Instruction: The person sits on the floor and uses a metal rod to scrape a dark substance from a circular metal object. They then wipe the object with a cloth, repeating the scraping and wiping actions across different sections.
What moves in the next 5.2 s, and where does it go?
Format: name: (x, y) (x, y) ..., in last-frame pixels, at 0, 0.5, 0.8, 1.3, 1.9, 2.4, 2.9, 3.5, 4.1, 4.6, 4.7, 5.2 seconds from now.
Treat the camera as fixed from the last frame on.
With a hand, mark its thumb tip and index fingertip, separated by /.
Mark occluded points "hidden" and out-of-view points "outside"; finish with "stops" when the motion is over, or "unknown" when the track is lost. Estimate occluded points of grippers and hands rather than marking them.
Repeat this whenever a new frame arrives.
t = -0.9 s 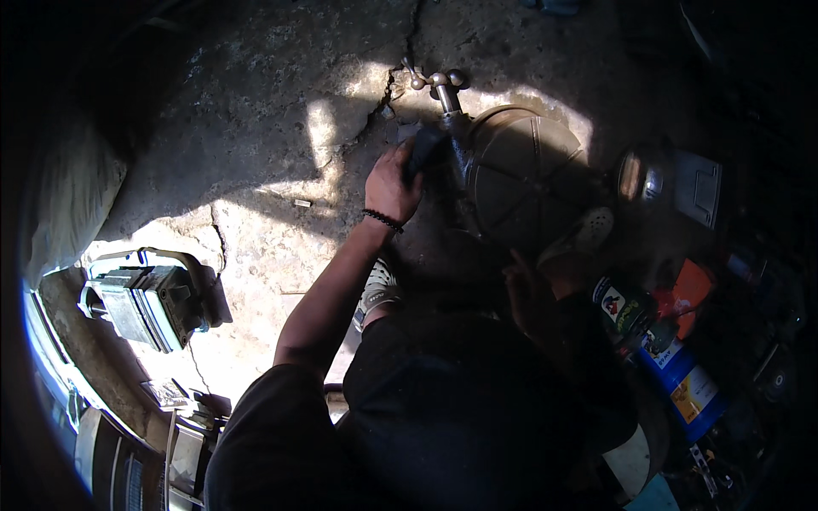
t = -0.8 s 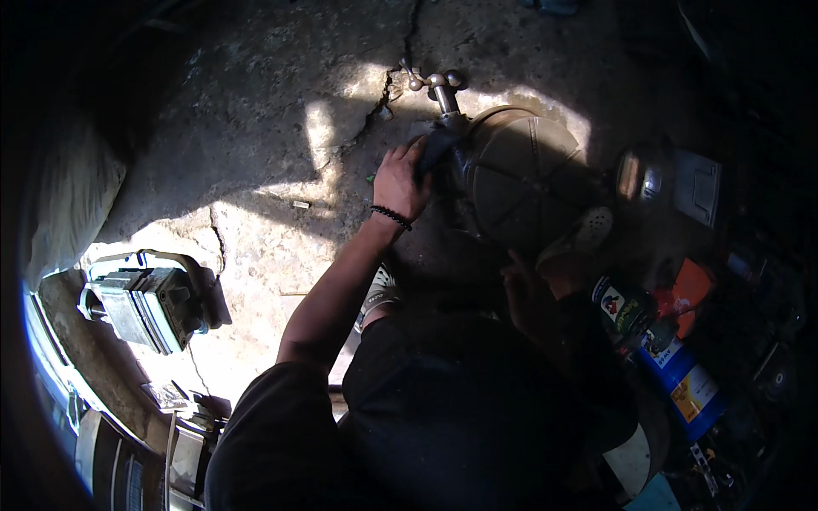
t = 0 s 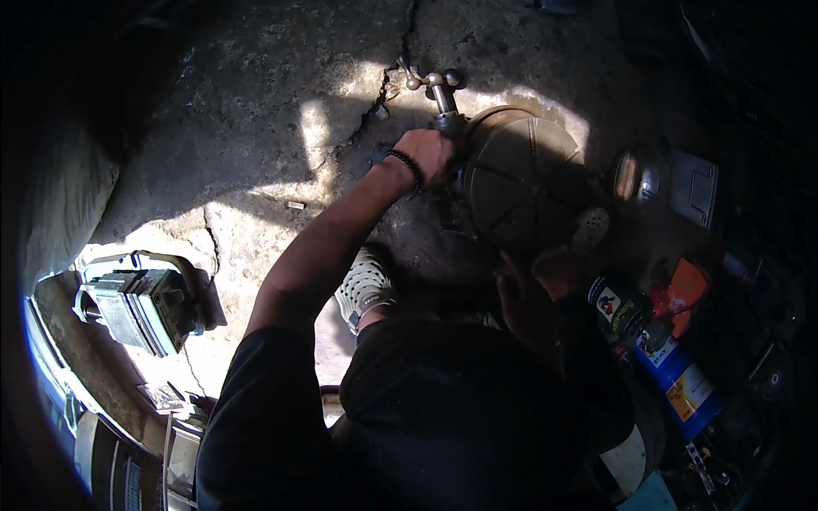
dark cloth rag: (387, 155) (384, 154) (432, 141) (422, 118) (427, 115) (443, 98) (428, 130) (461, 115) (462, 114) (489, 103) (500, 104) (522, 105)
left hand: (447, 163)/(460, 148) (456, 159)/(444, 151) (451, 151)/(437, 144) (421, 143)/(424, 127) (436, 165)/(452, 138) (455, 132)/(470, 111) (415, 148)/(420, 114) (463, 137)/(467, 112) (467, 131)/(463, 124) (490, 118)/(479, 105) (500, 117)/(486, 105) (509, 114)/(507, 102)
right hand: (503, 277)/(506, 255) (497, 277)/(500, 253) (503, 277)/(506, 254) (504, 277)/(506, 253) (531, 289)/(536, 263) (516, 287)/(519, 264) (561, 226)/(563, 210) (563, 152)/(584, 144) stops

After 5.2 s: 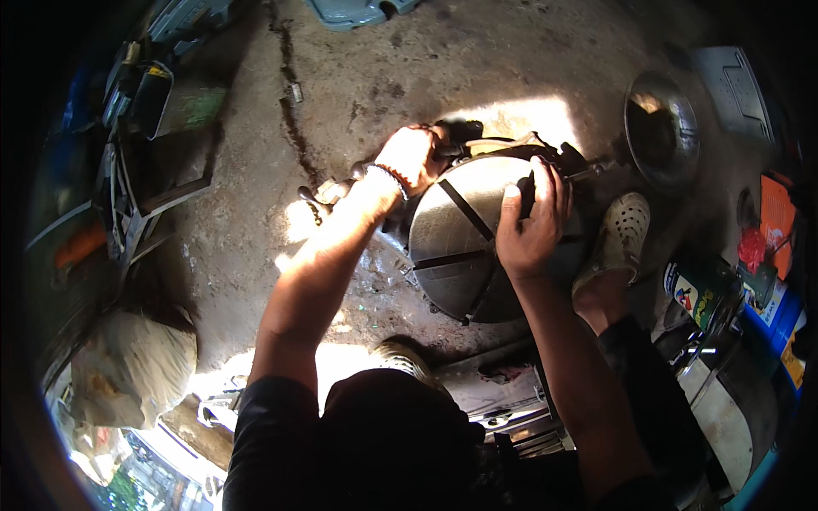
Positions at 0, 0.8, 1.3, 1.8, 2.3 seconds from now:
dark cloth rag: (458, 134) (508, 112) (548, 106) (351, 4) (724, 75)
left hand: (447, 157)/(439, 143) (489, 147)/(495, 133) (554, 94)/(534, 84) outside/(286, 22) (742, 87)/(643, 15)
right hand: (514, 189)/(542, 156) (513, 189)/(540, 160) (504, 188)/(531, 158) (497, 192)/(530, 153) unknown

